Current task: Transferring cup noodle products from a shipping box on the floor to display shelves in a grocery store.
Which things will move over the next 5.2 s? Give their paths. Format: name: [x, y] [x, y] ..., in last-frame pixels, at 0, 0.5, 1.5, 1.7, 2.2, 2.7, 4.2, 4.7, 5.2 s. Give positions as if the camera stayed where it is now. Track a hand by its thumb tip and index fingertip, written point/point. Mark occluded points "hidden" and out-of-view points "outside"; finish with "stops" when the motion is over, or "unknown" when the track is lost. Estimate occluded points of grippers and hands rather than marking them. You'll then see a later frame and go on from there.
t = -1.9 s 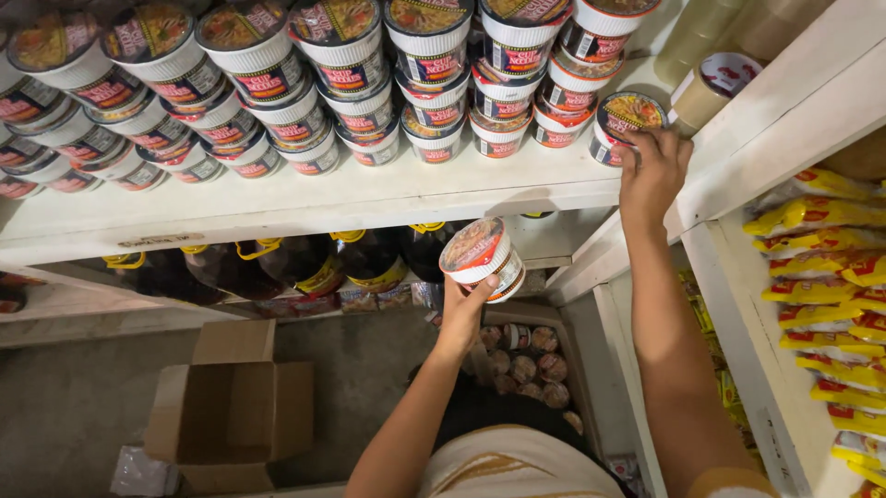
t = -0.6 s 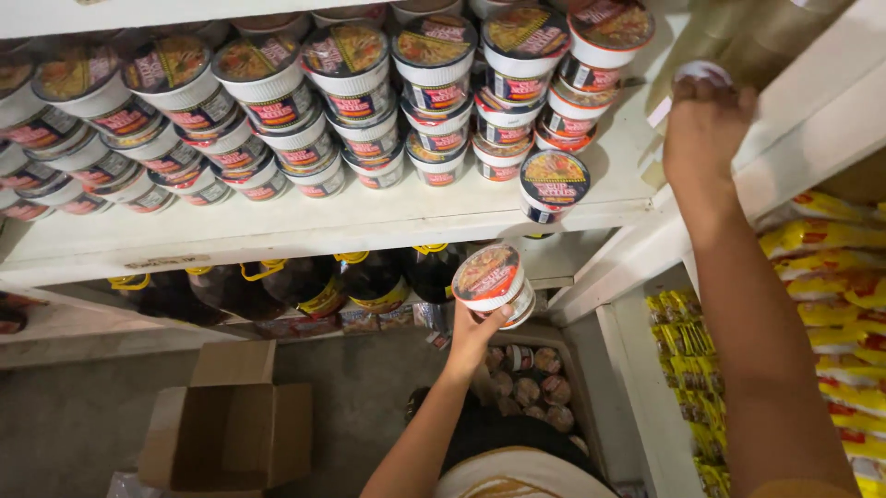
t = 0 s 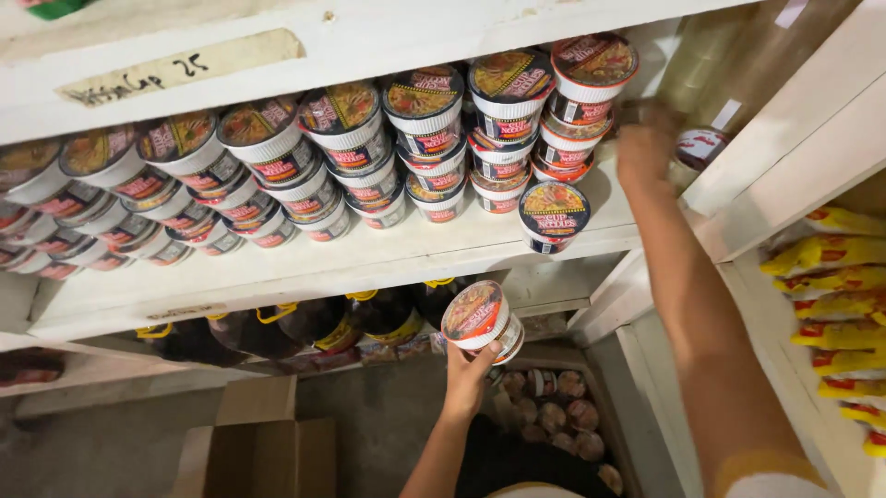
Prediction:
red-lidded noodle cup: [480, 321] [480, 320] [472, 325] [466, 324] [462, 331] [473, 333] [639, 216] [632, 156] [624, 167]
roll of brown packing tape: [696, 152] [654, 109] [638, 128] hidden hidden hidden hidden hidden hidden
roll of brown packing tape: hidden hidden [691, 180] [691, 180] [679, 168] [668, 95] hidden hidden hidden
left hand: [496, 345]/[473, 311] [497, 344]/[478, 315] [487, 348]/[466, 319] [484, 348]/[461, 319] [479, 355]/[457, 327] [488, 357]/[466, 326] [584, 269]/[555, 216] [565, 251]/[556, 226] [565, 255]/[550, 231]
right hand: [632, 130]/[637, 117] [640, 137]/[639, 111] [636, 131]/[629, 113] [624, 140]/[621, 128] [635, 169]/[641, 143] [659, 126]/[651, 109] [604, 235]/[654, 216] [623, 178]/[648, 156] [632, 187]/[641, 155]

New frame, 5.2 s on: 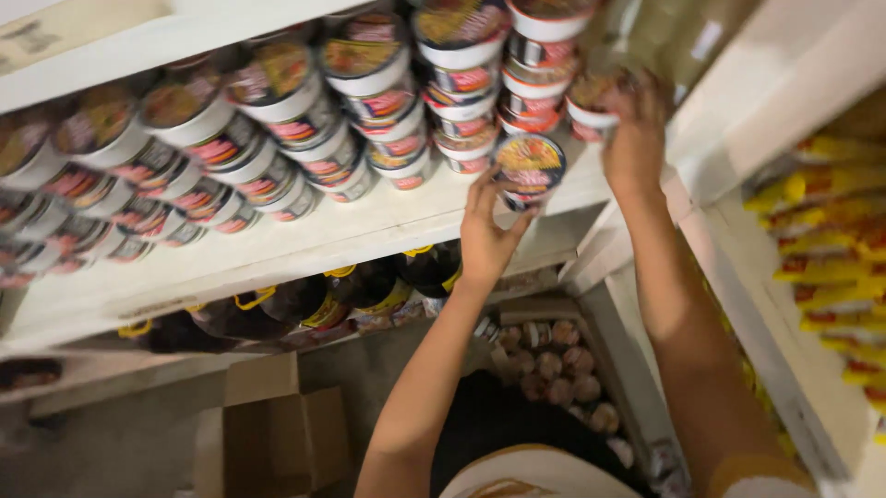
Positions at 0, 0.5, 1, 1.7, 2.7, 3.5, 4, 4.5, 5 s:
navy-lidded noodle cup: [527, 169] [514, 179] [552, 163] [633, 37] [611, 46] [603, 32] [608, 42] [617, 44] [610, 47]
left hand: [532, 210]/[514, 185] [529, 207]/[497, 182] [537, 199]/[512, 174] [583, 124]/[592, 51] [590, 133]/[600, 57] [594, 58]/[595, 54] [597, 100]/[606, 59] [586, 143]/[578, 96] [590, 152]/[569, 101]
right hand: [608, 128]/[616, 91] [599, 120]/[589, 90] [573, 204]/[582, 142] [621, 79]/[669, 28] [648, 68]/[672, 41] [569, 108]/[643, 42] [587, 98]/[650, 39] [589, 82]/[640, 36] [584, 101]/[650, 48]

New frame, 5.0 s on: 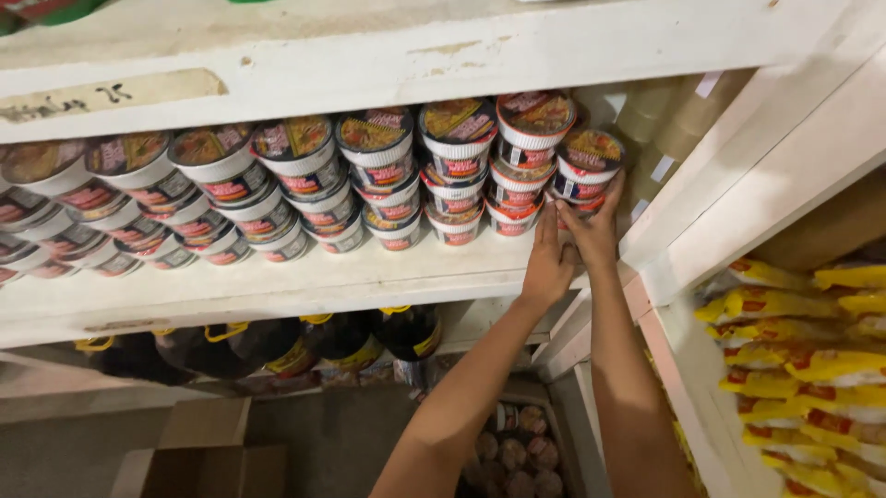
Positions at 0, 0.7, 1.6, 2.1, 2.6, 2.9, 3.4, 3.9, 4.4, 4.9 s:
navy-lidded noodle cup: [587, 166] hidden hidden hidden hidden hidden hidden [482, 327] [482, 327] hidden
red-lidded noodle cup: hidden [525, 398] [514, 409] [469, 431] [441, 434] [415, 434] outside outside outside outside
navy-lidded noodle cup: hidden [546, 480] [546, 480] [546, 480] [526, 484] [497, 477] [471, 462] [415, 475] [382, 435] [337, 436]
left hand: [565, 250]/[549, 205] [468, 437]/[463, 413] [475, 480]/[468, 457] [477, 482]/[463, 448] [453, 478]/[435, 461] [426, 476]/[415, 453] outside/[397, 462] outside/[352, 478] outside/[319, 492] outside/[231, 487]
right hand: [563, 207]/[619, 172] [525, 481]/[524, 470] [508, 435]/[508, 439] outside [519, 492]/[520, 495] [516, 478]/[518, 474] [496, 461]/[480, 442] outside/[438, 448] outside/[386, 423] [317, 496]/[300, 446]

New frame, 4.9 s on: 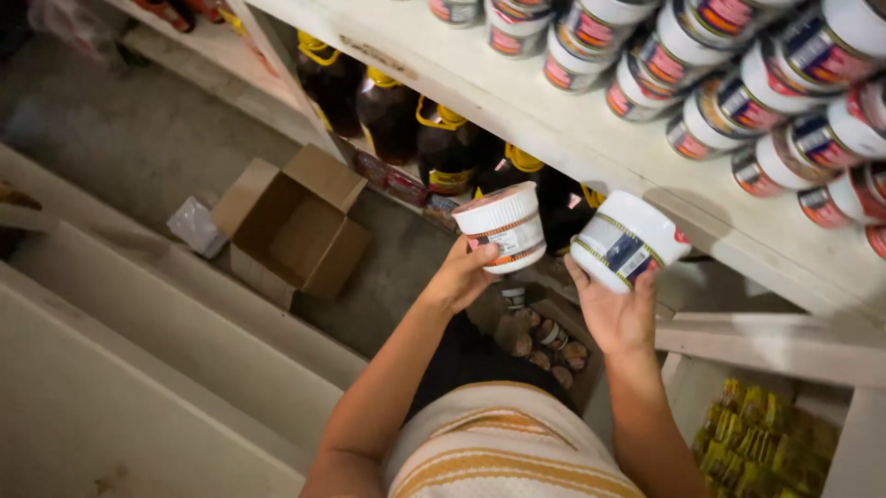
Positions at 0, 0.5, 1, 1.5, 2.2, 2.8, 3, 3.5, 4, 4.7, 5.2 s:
red-lidded noodle cup: [501, 228] [326, 72] outside outside outside outside outside outside outside stops
navy-lidded noodle cup: [627, 242] [493, 111] outside outside outside outside outside outside [208, 25] stops
left hand: [494, 252]/[507, 217] [389, 117]/[367, 88] [303, 19]/outside [291, 3]/outside outside [301, 7]/outside [292, 5]/outside outside [345, 14]/outside [525, 265]/[542, 250] [634, 383]/[658, 381]
right hand: [659, 275]/[624, 224] [521, 147]/[516, 111] [354, 51]/outside [350, 24]/outside [339, 14]/outside [347, 27]/outside [349, 27]/[342, 2] [364, 12]/outside [447, 207]/[447, 196] [486, 306]/[490, 300] [557, 395]/[558, 393]

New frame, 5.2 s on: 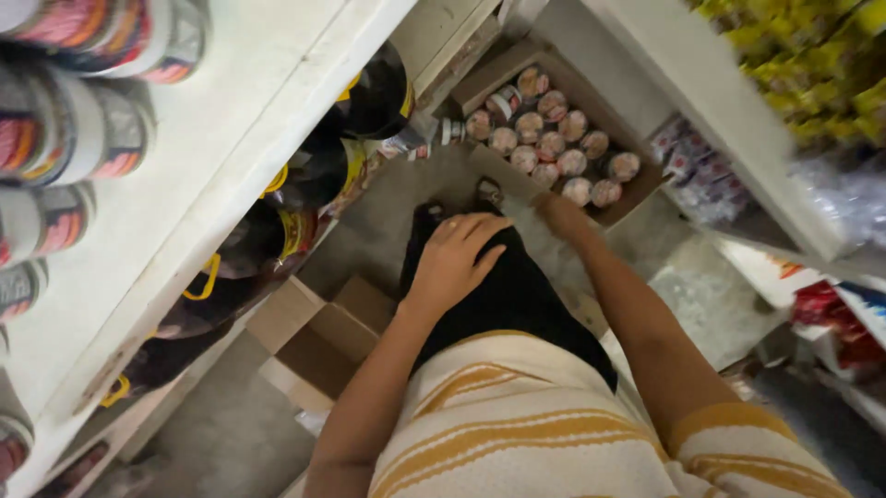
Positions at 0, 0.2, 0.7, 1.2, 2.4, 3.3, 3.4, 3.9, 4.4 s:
navy-lidded noodle cup: [576, 191] [576, 191] [576, 191] [593, 198] [464, 257] [477, 279] [446, 294] [218, 331] [208, 319]
navy-lidded noodle cup: [605, 192] [605, 192] [605, 192] [605, 192] [571, 212] [533, 268] [495, 311] [257, 387] [174, 458]
left hand: [498, 251]/[503, 224] [520, 214]/[525, 191] [524, 171]/[525, 160] [502, 158]/[498, 155] [501, 238]/[470, 209] outside outside outside outside
right hand: [537, 220]/[536, 216] [558, 190]/[558, 184] [585, 170]/[586, 164] [587, 164]/[603, 159] [615, 193]/[595, 174] [569, 457]/[522, 371] [499, 467]/[454, 390] outside/[196, 484] outside

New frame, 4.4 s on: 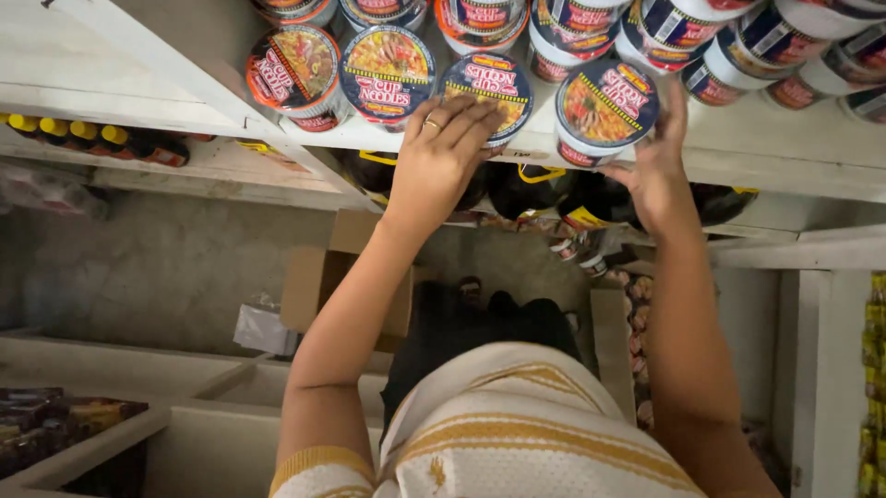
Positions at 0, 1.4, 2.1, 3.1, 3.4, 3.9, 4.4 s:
navy-lidded noodle cup: [386, 75] [386, 75] [386, 75] [386, 75] [347, 41] [356, 33] [352, 41]
navy-lidded noodle cup: [485, 97] [495, 113] [493, 87] [463, 67] [451, 58] [456, 43] [456, 50]
navy-lidded noodle cup: [605, 111] [583, 119] [583, 99] [560, 73] [553, 58] stops
left hand: [488, 156]/[502, 112] [476, 154]/[495, 121] [498, 146]/[506, 111] [442, 118]/[445, 79] [381, 95]/[375, 70] [377, 87]/[377, 73] [460, 104]/[439, 65]
right hand: [650, 147]/[664, 81] [622, 139]/[619, 128] [569, 152]/[597, 107] [548, 126]/[559, 94] [456, 121]/[450, 77] [464, 93]/[448, 68] [524, 104]/[566, 51]

